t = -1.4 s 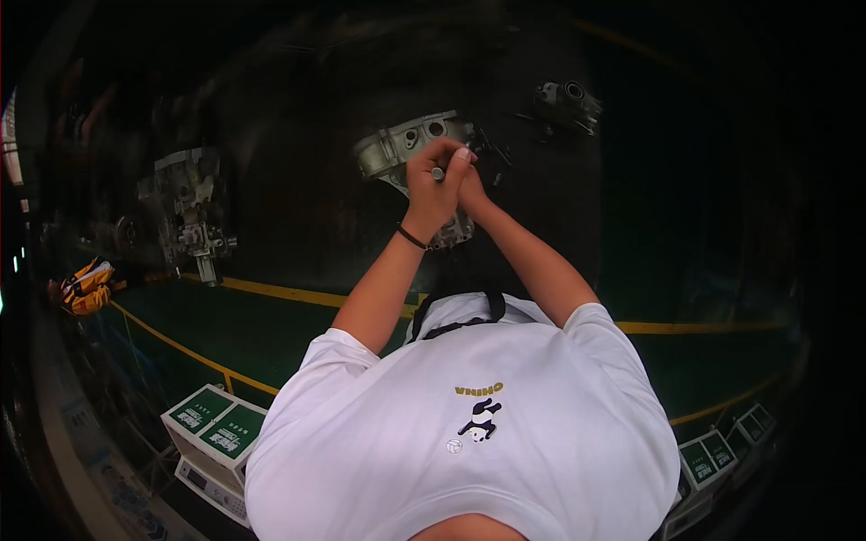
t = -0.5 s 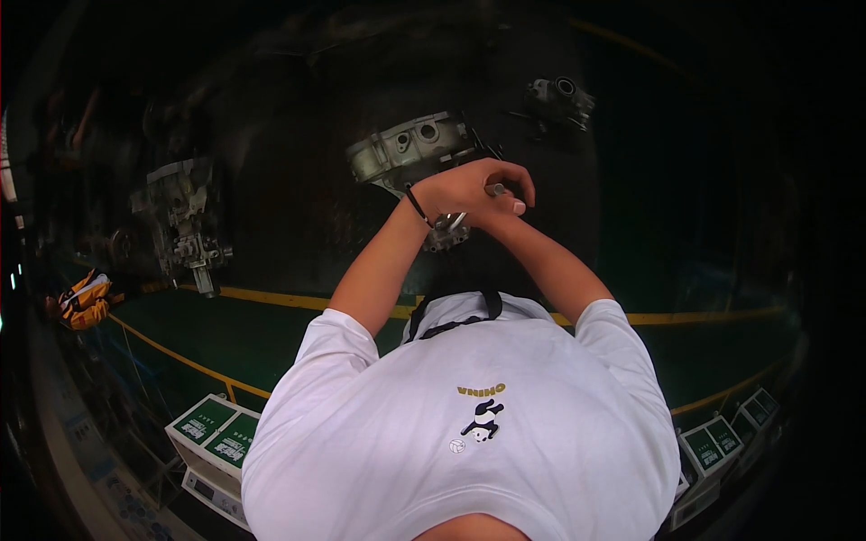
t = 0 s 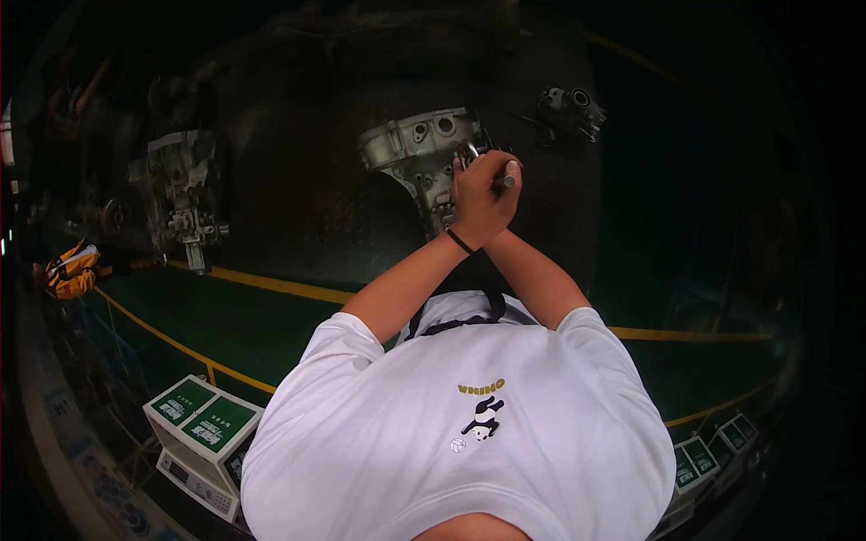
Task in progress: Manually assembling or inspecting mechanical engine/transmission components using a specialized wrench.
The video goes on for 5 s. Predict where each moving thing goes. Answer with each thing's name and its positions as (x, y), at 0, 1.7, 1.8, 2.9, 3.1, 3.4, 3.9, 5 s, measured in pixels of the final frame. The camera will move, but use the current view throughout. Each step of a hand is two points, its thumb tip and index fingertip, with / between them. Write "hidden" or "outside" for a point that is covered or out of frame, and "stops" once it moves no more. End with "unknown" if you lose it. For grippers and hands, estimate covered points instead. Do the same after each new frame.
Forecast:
chrome speed-handle socket wrench: (479, 160) (498, 178) (499, 174) (491, 184) (467, 185) (461, 150) (468, 201) (383, 273)
left hand: (515, 163)/(513, 166) (524, 198)/(507, 209) (524, 194)/(505, 205) (495, 136)/(491, 158) (479, 109)/(481, 122) (497, 119)/(495, 121) (553, 198)/(536, 206) (260, 279)/(306, 294)
right hand: (453, 190)/(456, 185) (464, 168)/(459, 158) (470, 155)/(469, 156) (486, 185)/(488, 193) (453, 202)/(458, 207) (417, 198)/(425, 207) (414, 183)/(420, 197) (497, 152)/(505, 153)

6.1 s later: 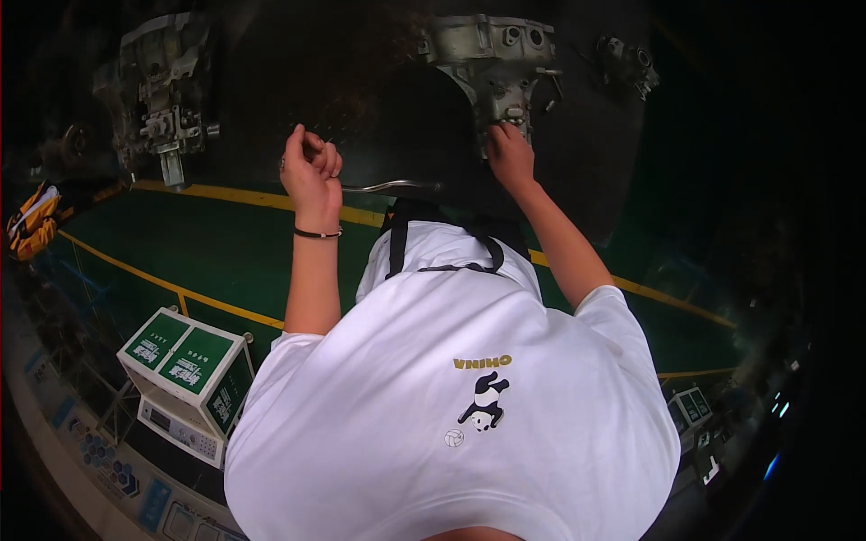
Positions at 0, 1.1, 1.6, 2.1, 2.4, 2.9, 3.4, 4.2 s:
chrome speed-handle socket wrench: (368, 188) (402, 152) (471, 72) (477, 79) (491, 100) (533, 88) (539, 88) (546, 92)
left hand: (296, 127)/(312, 149) (398, 40)/(406, 78) (506, 35)/(505, 81) (525, 49)/(510, 93) (535, 74)/(522, 110) (577, 79)/(549, 110) (584, 84)/(559, 109) (592, 92)/(569, 115)
right hand: (491, 139)/(492, 129) (500, 187)/(502, 175) (522, 206)/(522, 198) (521, 210)/(521, 204) (522, 210)/(522, 204) (519, 216)/(518, 211) stops

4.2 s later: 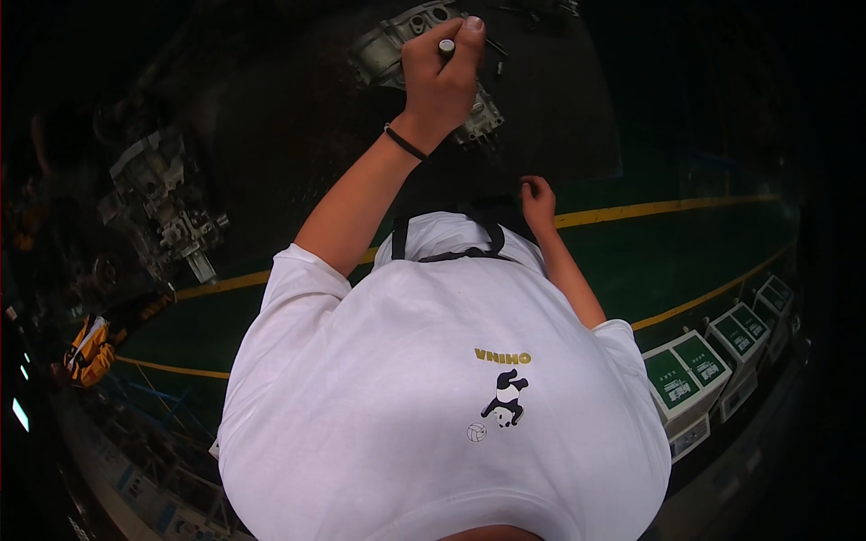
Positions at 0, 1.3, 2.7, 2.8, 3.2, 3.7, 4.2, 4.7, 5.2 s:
chrome speed-handle socket wrench: (445, 51) (424, 86) (439, 80) (418, 99) (443, 92) (409, 137) (446, 107) (465, 108) (432, 121)
left hand: (479, 26)/(480, 58) (481, 74)/(462, 99) (411, 44)/(408, 80) (394, 36)/(387, 74) (509, 107)/(495, 122) (363, 79)/(387, 122) (457, 120)/(463, 162) (475, 86)/(472, 122) (378, 88)/(395, 126)
right hand: (525, 183)/(523, 179) (410, 107)/(421, 79) (436, 86)/(457, 95) (426, 132)/(443, 135) (402, 73)/(414, 83) (413, 167)/(432, 166) (408, 80)/(430, 97) (398, 157)/(413, 160) (433, 122)/(454, 128)

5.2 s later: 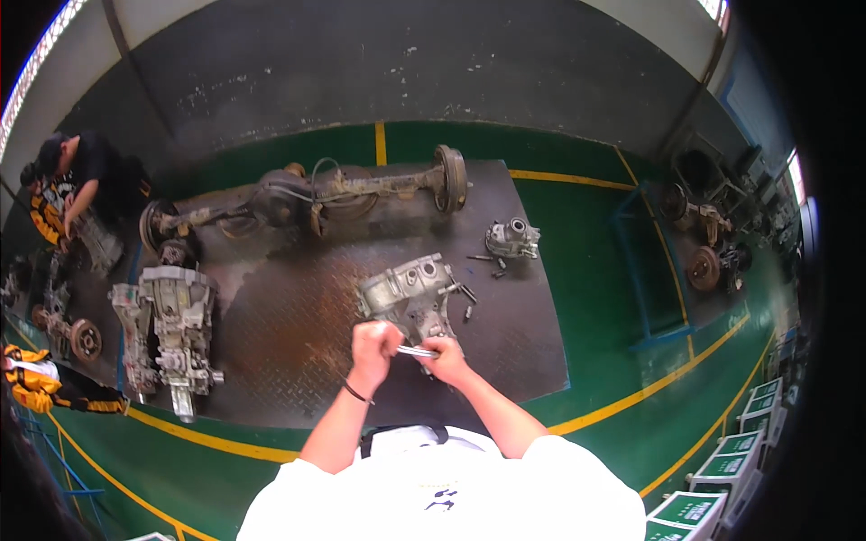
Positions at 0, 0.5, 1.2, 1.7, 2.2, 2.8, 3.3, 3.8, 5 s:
chrome speed-handle socket wrench: (413, 352) (401, 354) (406, 343) (425, 363) (427, 365) (434, 351) (434, 353) (421, 367) (402, 330)
left hand: (383, 324)/(388, 352) (442, 333)/(434, 353) (384, 313)/(380, 339) (448, 349)/(436, 363) (450, 396)/(434, 405) (455, 343)/(441, 359) (420, 338)/(425, 319) (460, 361)/(466, 319) (406, 309)/(407, 273)
right hand: (413, 353)/(428, 359) (367, 354)/(377, 358) (410, 342)/(426, 352) (372, 381)/(386, 385) (407, 330)/(419, 345) (377, 377)/(388, 382) (440, 333)/(433, 327) (393, 358)/(387, 350) (412, 361)/(402, 343)

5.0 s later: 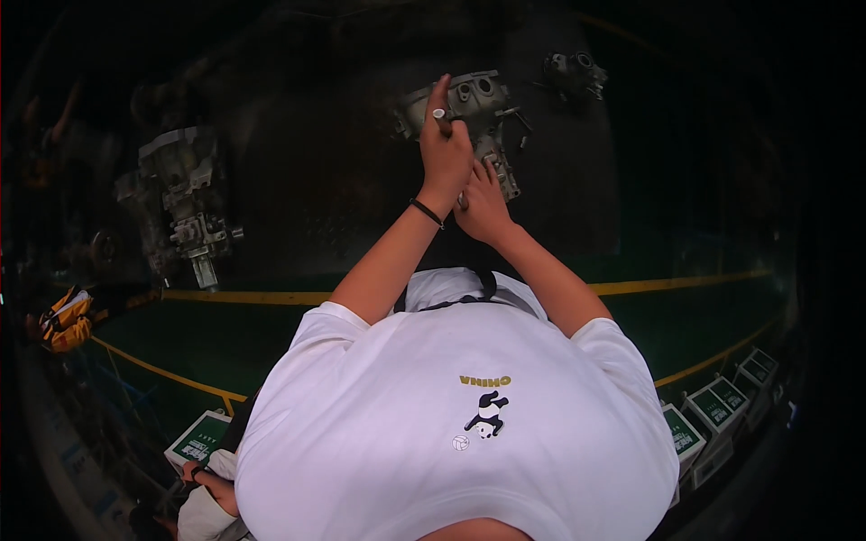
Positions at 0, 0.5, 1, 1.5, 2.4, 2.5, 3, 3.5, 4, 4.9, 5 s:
chrome speed-handle socket wrench: (452, 156) (486, 205) (501, 197) (482, 178) (519, 223) (520, 226) (524, 263) (517, 268) (512, 261) (518, 268) (521, 274)
long dark bolt: (524, 122) (524, 122) (524, 122) (524, 122) (524, 122) (524, 122) (524, 122) (525, 125) (547, 184) hidden hidden
left hand: (462, 130)/(464, 85) (493, 214)/(526, 216) (542, 249)/(564, 245) (517, 215)/(540, 216) (487, 234)/(491, 224) (489, 238)/(489, 226) (490, 286)/(471, 272) (489, 298)/(471, 285) (484, 287)/(472, 273) (488, 294)/(480, 282) (489, 297)/(481, 286)
right hand: (460, 194)/(449, 171) (495, 183)/(489, 170) (464, 172)/(460, 151) (460, 172)/(465, 164) (534, 231)/(536, 224) (535, 232)/(537, 226) (532, 148)/(536, 141) (532, 137)/(530, 130) (553, 180)/(550, 181) (530, 205)/(523, 193) (529, 211)/(521, 195)

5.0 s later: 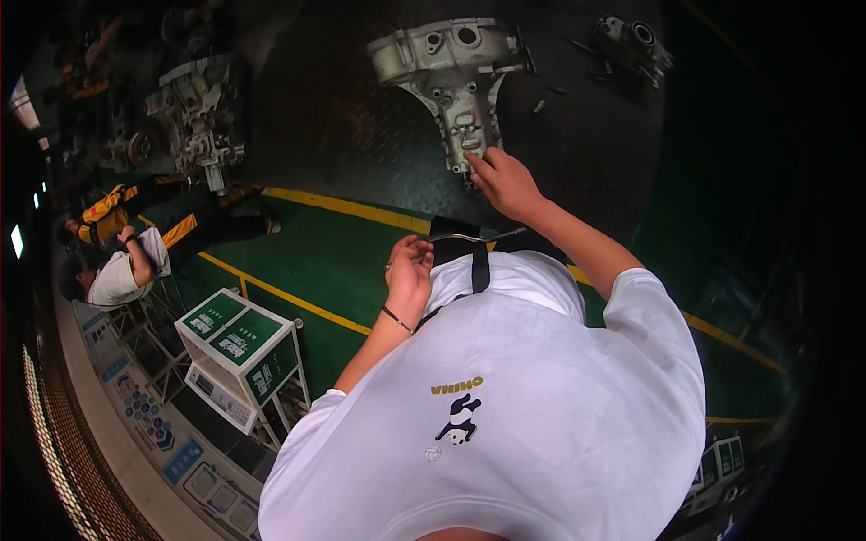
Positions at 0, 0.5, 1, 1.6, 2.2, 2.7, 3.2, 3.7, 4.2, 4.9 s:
chrome speed-handle socket wrench: (460, 237) (458, 254) (455, 254) (420, 273) (348, 201) (343, 191) (325, 196) (335, 188) (316, 189) (400, 299)
long dark bolt: (529, 61) (529, 61) (529, 61) (551, 68) (486, 222) (484, 204) (485, 196) hidden hidden hidden
left hand: (415, 249)/(414, 235) (412, 266)/(411, 251) (414, 274)/(412, 259) (371, 291)/(365, 277) (332, 203)/(336, 199) (356, 191)/(363, 192) (334, 185)/(341, 185) (345, 180)/(353, 183) (322, 211)/(331, 215) (354, 362)/(345, 367)
right hand: (477, 177)/(472, 158) (487, 186)/(486, 157) (544, 122)/(548, 113) (553, 82)/(563, 77) (513, 218)/(517, 212) (490, 199)/(498, 193) (491, 195)/(496, 188) (485, 199)/(489, 185) (494, 200)/(495, 190) (441, 250)/(435, 239)

